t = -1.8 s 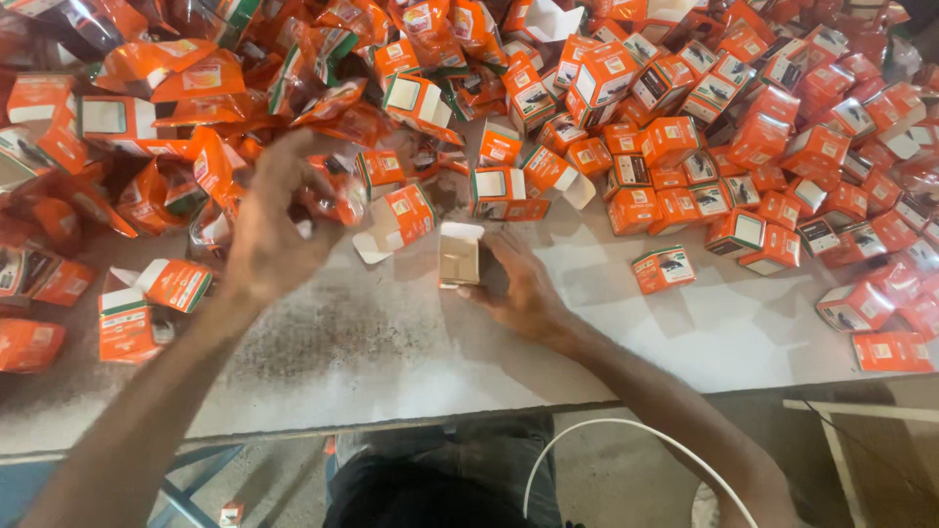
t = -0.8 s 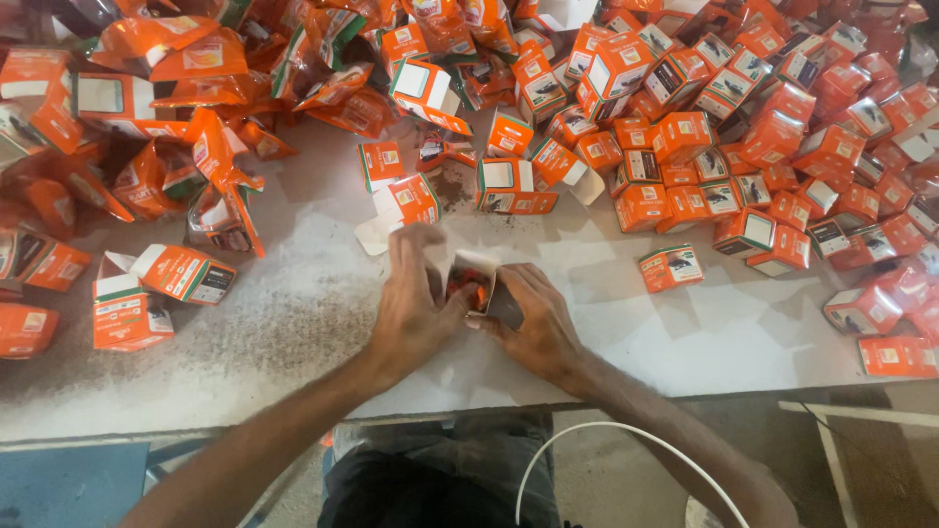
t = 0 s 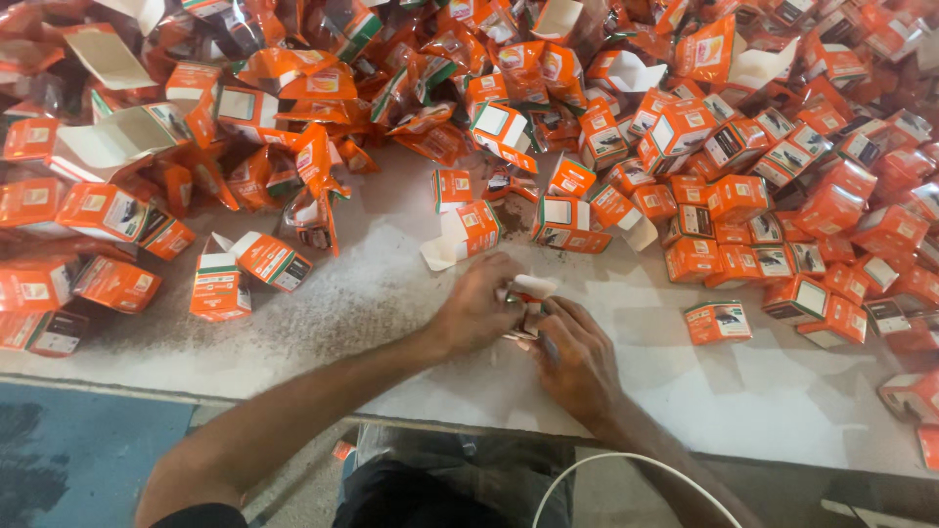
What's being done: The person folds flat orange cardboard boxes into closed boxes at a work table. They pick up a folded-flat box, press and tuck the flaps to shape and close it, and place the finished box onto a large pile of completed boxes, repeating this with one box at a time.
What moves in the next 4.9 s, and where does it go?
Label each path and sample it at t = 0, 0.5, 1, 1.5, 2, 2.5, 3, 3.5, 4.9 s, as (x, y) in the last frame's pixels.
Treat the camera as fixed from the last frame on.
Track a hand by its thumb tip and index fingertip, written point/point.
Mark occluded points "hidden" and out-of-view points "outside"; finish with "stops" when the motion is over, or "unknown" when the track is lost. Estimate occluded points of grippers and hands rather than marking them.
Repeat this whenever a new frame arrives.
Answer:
small orange cardboard box: (528, 309) (534, 319) (524, 325) (661, 252) stops
small orange cardboard box: (469, 230) (469, 230) (469, 230) (528, 296) (552, 315) (546, 323) (558, 331) (549, 327) (522, 320)
orange and green plastic pouch: hidden hidden hidden hidden (511, 159) (481, 233) (556, 305) (539, 319) hidden
left hand: (523, 312)/(524, 289) (523, 340)/(531, 322) (509, 365)/(510, 344) (503, 295)/(531, 260) (512, 199)/(527, 167) (467, 235)/(474, 224) (520, 355)/(547, 334) (525, 342)/(536, 323) (511, 325)/(522, 303)
right hand: (523, 342)/(532, 318) (527, 342)/(557, 315) (528, 351)/(542, 306) (530, 330)/(570, 267) (533, 345)/(557, 302) (518, 358)/(549, 312) (536, 358)/(548, 316) (528, 355)/(548, 312) (524, 356)/(531, 310)

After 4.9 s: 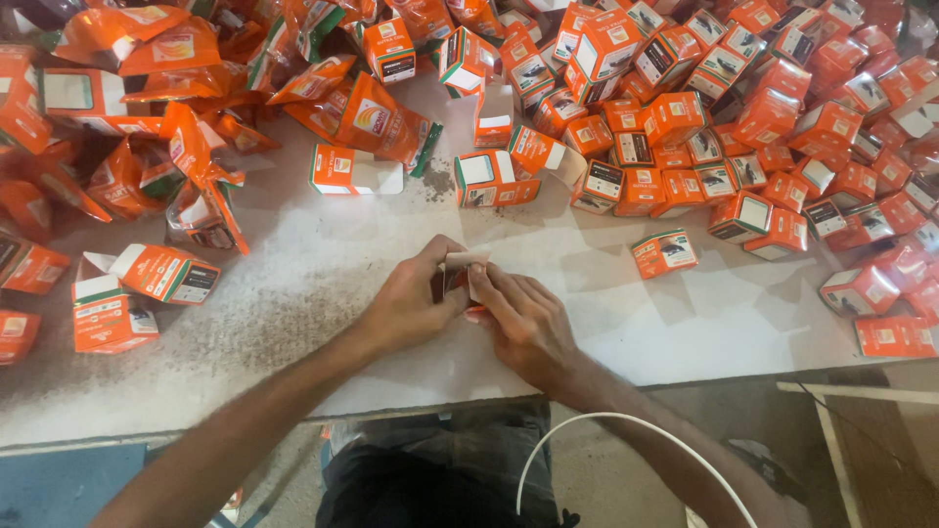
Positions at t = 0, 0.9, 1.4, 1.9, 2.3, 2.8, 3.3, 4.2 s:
small orange cardboard box: (465, 282) (489, 294) (557, 243) (619, 233) stops
small orange cardboard box: (490, 177) (490, 177) (490, 177) (522, 259) (489, 285) (498, 293) (486, 281) (490, 289)
orange and green plastic pouch: (387, 125) (387, 125) (387, 125) (387, 125) (431, 93) (490, 299) (482, 279) hidden
left hand: (459, 286)/(467, 261) (465, 311)/(468, 293) (483, 261)/(489, 217) (452, 243)/(481, 185) (433, 132)/(434, 89) (483, 325)/(497, 283) (485, 288)/(475, 256) (479, 305)/(490, 276)
right hand: (478, 316)/(476, 267) (471, 320)/(497, 283) (536, 287)/(562, 239) (515, 279)/(528, 236) (485, 312)/(498, 268) (492, 319)/(497, 274) (478, 318)/(499, 271) (482, 311)/(505, 281)

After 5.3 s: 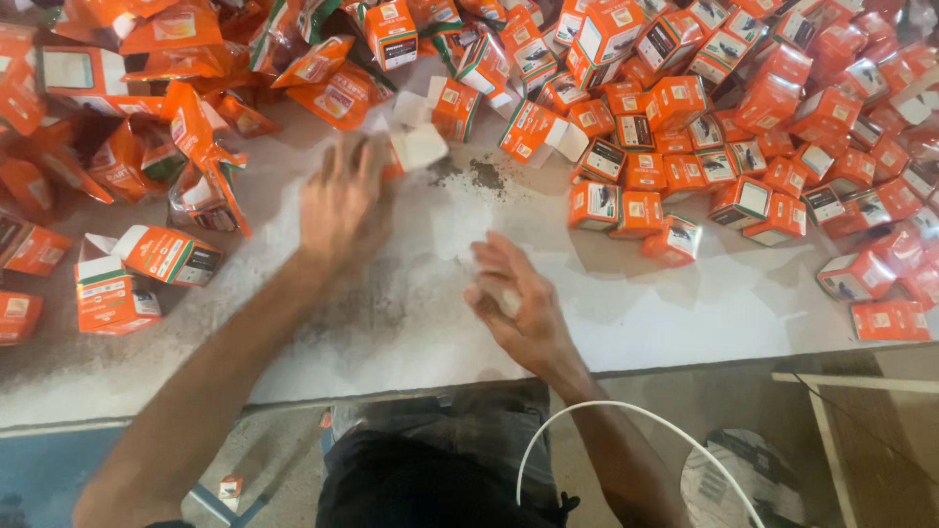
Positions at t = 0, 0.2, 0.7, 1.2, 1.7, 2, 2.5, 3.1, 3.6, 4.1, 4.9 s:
small orange cardboard box: (403, 153) (502, 233) (485, 260) (480, 262) (475, 263) (467, 263) (465, 263) (469, 274) (481, 278) (684, 171) (674, 185)
small orange cardboard box: (534, 132) (534, 132) (534, 132) (534, 132) (534, 132) (534, 132) (534, 132) (534, 132) (534, 132) (558, 136) (497, 259)
orange and green plastic pouch: (337, 97) (337, 97) (329, 97) (477, 260) (481, 270) (467, 266) (461, 268) hidden hidden hidden hidden
orange and green plastic pouch: hidden hidden hidden (327, 94) (327, 94) (327, 94) (327, 94) (327, 94) (327, 94) (327, 94) (364, 127)
left hand: (396, 194)/(392, 140) (449, 268)/(471, 224) (382, 144)/(366, 111) (464, 306)/(468, 292) (476, 274)/(476, 265) (459, 270)/(448, 233) (434, 255)/(462, 249) (459, 292)/(473, 265) (459, 312)/(460, 290) (519, 157)/(560, 113) (371, 146)/(350, 108)
right hand: (480, 280)/(514, 223) (480, 268)/(498, 226) (484, 293)/(505, 245) (490, 304)/(489, 251) (483, 302)/(493, 249) (478, 299)/(496, 249) (483, 301)/(473, 251) (478, 299)/(488, 269) (475, 299)/(491, 256) (565, 227)/(635, 185) (488, 287)/(505, 236)

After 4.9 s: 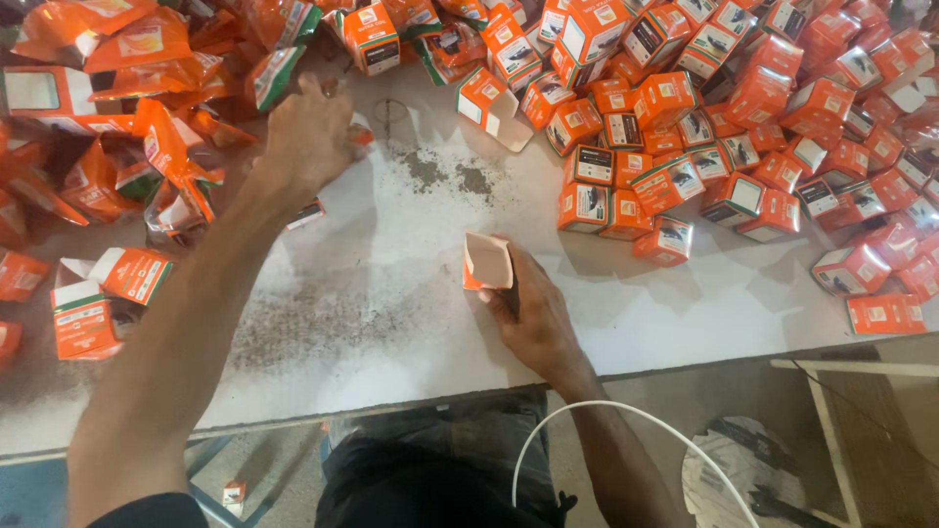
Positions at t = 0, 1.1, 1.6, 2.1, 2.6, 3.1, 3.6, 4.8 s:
small orange cardboard box: (489, 264) (500, 282) (477, 269) (474, 276) (488, 276) (472, 277) (540, 184) (540, 184)
small orange cardboard box: (305, 214) (305, 214) (305, 214) (305, 214) (305, 214) (305, 214) (450, 252) (487, 294)
orange and green plastic pouch: (349, 129) (494, 284) (475, 271) hidden hidden hidden hidden hidden
orange and green plastic pouch: (273, 76) (273, 76) (273, 76) (273, 76) (273, 76) (273, 76) (273, 76) (476, 299)
left hand: (358, 148)/(334, 108) (487, 283)/(491, 268) (475, 255)/(467, 250) (477, 262)/(470, 259) (467, 299)/(473, 274) (446, 306)/(447, 283) (429, 273)/(452, 236) (462, 316)/(479, 282)
right hand: (481, 290)/(496, 237) (478, 306)/(486, 252) (475, 301)/(498, 257) (481, 299)/(486, 262) (474, 300)/(510, 269) (476, 298)/(486, 246) (455, 284)/(484, 212) (475, 316)/(479, 270)

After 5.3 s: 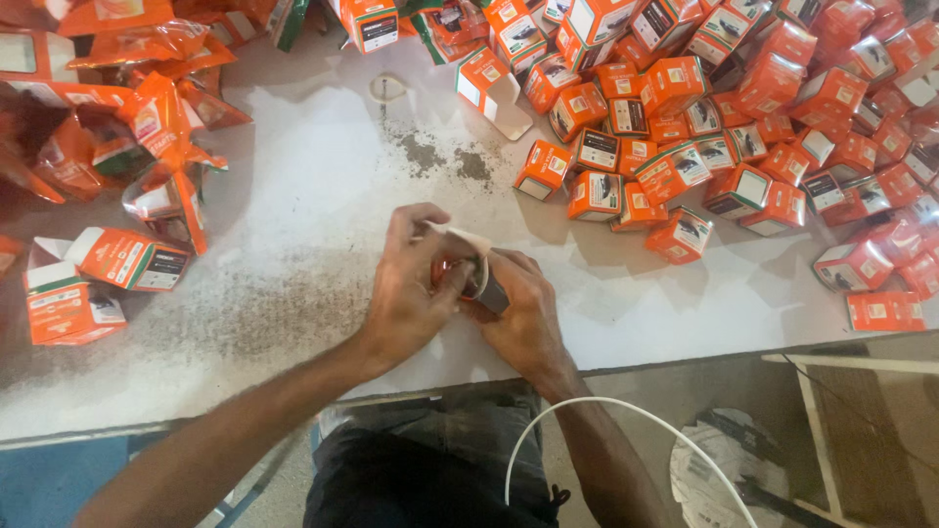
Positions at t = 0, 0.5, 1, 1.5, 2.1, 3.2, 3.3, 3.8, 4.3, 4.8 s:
small orange cardboard box: (464, 267) (456, 269) (458, 275) (477, 279) (522, 200) (572, 179) stops
small orange cardboard box: (487, 85) (487, 85) (487, 85) (487, 85) (487, 85) (490, 225) (485, 235) (463, 253) (471, 257) (456, 252)
orange and green plastic pouch: (450, 29) (450, 29) (450, 29) (450, 29) (450, 29) (457, 5) (431, 17) (386, 131) (469, 252) (451, 263)
orange and green plastic pouch: hidden hidden hidden hidden hidden hidden hidden (439, 127) (420, 134) (420, 134)
left hand: (466, 270)/(459, 242) (455, 265)/(454, 261) (466, 264)/(463, 257) (457, 298)/(457, 280) (449, 215)/(460, 174) (468, 74)/outside (463, 92)/(446, 11) (406, 160)/(399, 137) (454, 282)/(459, 254) (442, 264)/(454, 242)
right hand: (457, 305)/(472, 254) (451, 304)/(471, 258) (457, 302)/(469, 263) (459, 298)/(499, 269) (509, 229)/(524, 176) (485, 257)/(504, 206) (483, 263)/(498, 214) (468, 280)/(482, 230) (473, 286)/(466, 235) (463, 279)/(462, 226)

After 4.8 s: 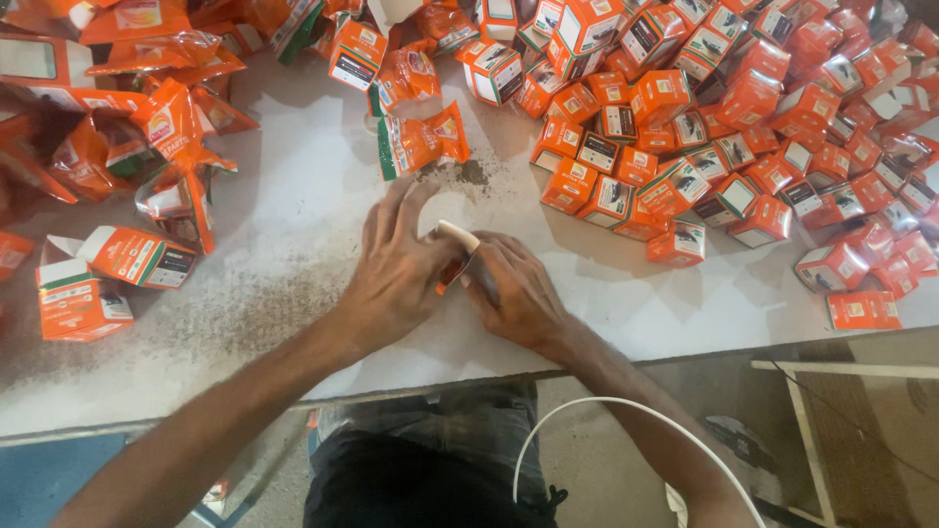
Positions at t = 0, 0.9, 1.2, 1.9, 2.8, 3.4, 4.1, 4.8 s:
small orange cardboard box: (456, 258) (453, 255) (445, 256) (449, 260) (452, 267) (466, 274) (617, 132) (645, 122)
small orange cardboard box: (490, 70) (490, 70) (490, 70) (490, 70) (490, 70) (490, 70) (490, 70) (473, 183)
small orange cardboard box: (497, 16) (497, 16) (497, 16) (497, 16) (497, 16) (497, 16) (497, 16) (485, 236)
left hand: (442, 271)/(453, 250) (450, 246)/(440, 234) (427, 286)/(426, 231) (432, 258)/(423, 236) (447, 297)/(455, 262) (440, 295)/(440, 282) (465, 154)/(469, 92) (446, 186)/(451, 129)
right hand: (462, 286)/(461, 233) (446, 296)/(476, 225) (447, 294)/(477, 223) (453, 296)/(466, 241) (464, 293)/(481, 254) (459, 296)/(484, 260) (514, 221)/(557, 185) (482, 263)/(499, 214)

